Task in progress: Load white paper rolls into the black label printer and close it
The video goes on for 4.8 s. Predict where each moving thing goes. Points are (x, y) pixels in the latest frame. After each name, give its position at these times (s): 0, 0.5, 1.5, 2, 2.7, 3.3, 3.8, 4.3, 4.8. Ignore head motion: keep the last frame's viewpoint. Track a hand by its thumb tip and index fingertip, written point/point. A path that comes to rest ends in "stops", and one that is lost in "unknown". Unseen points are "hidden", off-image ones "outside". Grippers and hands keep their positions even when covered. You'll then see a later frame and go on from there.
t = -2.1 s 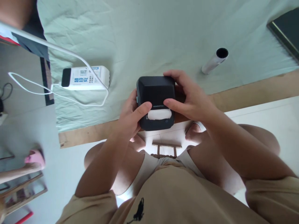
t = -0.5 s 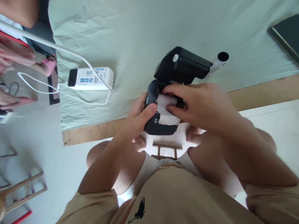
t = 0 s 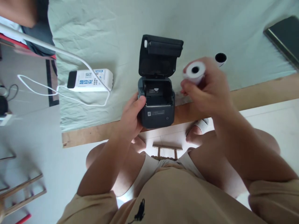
black label printer: (157, 96) (157, 96) (157, 96) (155, 97) (160, 97) (157, 106) stops
white paper roll with narrow core: (194, 74) (187, 82) stops
white paper roll with wide black core: (220, 60) (220, 60) (173, 82) (156, 98) (160, 102) hidden hidden hidden hidden
left hand: (141, 93)/(148, 97) (145, 93)/(149, 96) (144, 94)/(149, 97) (148, 95)/(151, 93) (159, 119)/(145, 83) (151, 105)/(150, 92) (152, 104)/(151, 95) stops
right hand: (181, 83)/(183, 77) (201, 74)/(205, 58) (179, 88)/(176, 77) (165, 99)/(163, 105) (180, 86)/(183, 52) (164, 106)/(166, 85) (165, 106)/(164, 77) unknown

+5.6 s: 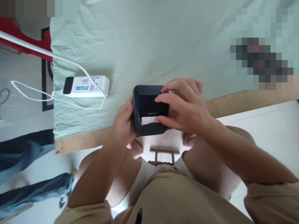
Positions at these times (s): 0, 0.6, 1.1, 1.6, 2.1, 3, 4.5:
black label printer: (151, 110) (151, 104) (152, 102) (153, 101) (152, 101) (153, 101) (152, 109)
white paper roll with wide black core: hidden (151, 103) (152, 102) (211, 63) (209, 65) stops
left hand: (131, 96)/(141, 103) (131, 95)/(141, 98) (135, 94)/(143, 100) (134, 93)/(144, 98) (135, 92)/(144, 98) (146, 101)/(146, 99) (153, 120)/(139, 90)
right hand: (154, 113)/(157, 102) (168, 88)/(168, 93) (161, 103)/(155, 96) (197, 70)/(196, 64) (187, 87)/(188, 71) (172, 98)/(175, 85) (195, 92)/(194, 73)

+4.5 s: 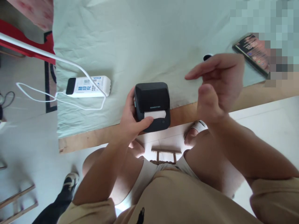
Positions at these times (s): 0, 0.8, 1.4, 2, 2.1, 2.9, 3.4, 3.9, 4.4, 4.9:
black label printer: (152, 107) (152, 108) (151, 106) (152, 101) stops
white paper roll with narrow core: hidden hidden hidden (153, 104) (153, 104) (190, 77) (179, 82) stops
white paper roll with wide black core: (207, 58) (207, 58) (207, 58) (207, 58) (207, 58) (207, 58) (207, 58) (217, 53) (154, 96) (151, 106)
left hand: (154, 118)/(139, 89) (142, 100)/(146, 93) (129, 90)/(143, 98) (132, 90)/(141, 98) (132, 90)/(143, 97) (138, 95)/(145, 101) (138, 97)/(144, 101) (139, 97)/(146, 102) (138, 98)/(144, 101) (144, 102)/(145, 94)
right hand: (194, 88)/(193, 69) (159, 108)/(157, 84) (160, 112)/(160, 83) (171, 83)/(175, 83) (164, 88)/(168, 90) (180, 83)/(183, 77) (199, 69)/(205, 47) (201, 65)/(221, 38) (161, 98)/(160, 98) (151, 119)/(155, 114)

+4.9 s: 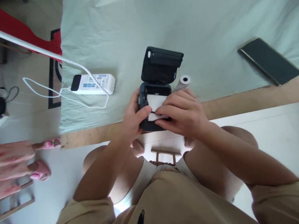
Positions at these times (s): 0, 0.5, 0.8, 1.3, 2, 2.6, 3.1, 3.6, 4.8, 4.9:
black label printer: (156, 98) (157, 101) (156, 107) (156, 108) (158, 104) (154, 106) (155, 105) (156, 96) (159, 97) (159, 98)
white paper roll with wide black core: (157, 105) (157, 107) hidden hidden hidden hidden hidden (156, 105) (223, 54) (218, 60)
left hand: (149, 101)/(149, 93) (155, 112)/(146, 89) (155, 109)/(148, 92) (154, 106)/(152, 96) (156, 103)/(158, 97) (151, 103)/(151, 95) (135, 94)/(148, 97) (136, 94)/(146, 95) (140, 93)/(146, 98) (140, 93)/(146, 98)
right hand: (155, 118)/(158, 114) (184, 91)/(191, 62) (180, 96)/(195, 110) (165, 107)/(188, 113) (167, 101)/(186, 112) (164, 105)/(189, 113) (163, 112)/(177, 102) (183, 68)/(177, 70) (201, 58)/(198, 56) (196, 65)/(195, 60)

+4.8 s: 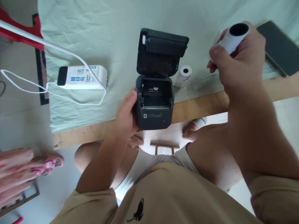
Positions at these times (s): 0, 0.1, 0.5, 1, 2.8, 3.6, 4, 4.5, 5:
white paper roll with narrow core: (184, 75) (184, 75) (184, 75) (180, 77) (188, 81) (187, 83) (184, 89) (190, 87) (187, 92)
white paper roll with wide black core: (232, 39) (226, 47) (211, 59) stops
right hand: (206, 45)/(202, 43) (199, 53)/(197, 48) (202, 69)/(201, 49) (178, 84)/(175, 68) (180, 91)/(181, 77) (178, 90)/(178, 72) (174, 99)/(171, 83) (183, 92)/(179, 75) (180, 102)/(173, 82)

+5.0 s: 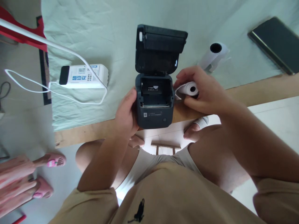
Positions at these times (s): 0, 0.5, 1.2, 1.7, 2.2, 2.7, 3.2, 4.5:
black label printer: (156, 90) (155, 90) (156, 90) (155, 92) (155, 93) (155, 92) (155, 101) (155, 100)
white paper roll with narrow core: (188, 90) (193, 85) (199, 72) (160, 86) (155, 94) (156, 101) hidden hidden
left hand: (131, 88)/(141, 92) (133, 87)/(141, 92) (133, 87)/(142, 92) (148, 92)/(150, 92) (150, 94)/(150, 93) (160, 104)/(144, 80) (161, 108)/(143, 82) (140, 86)/(150, 88)
right hand: (181, 100)/(174, 80) (173, 94)/(180, 79) (192, 86)/(215, 81) (168, 89)/(174, 96) (163, 92)/(163, 98) (163, 115)/(164, 109) (188, 77)/(180, 61) (160, 98)/(158, 78)

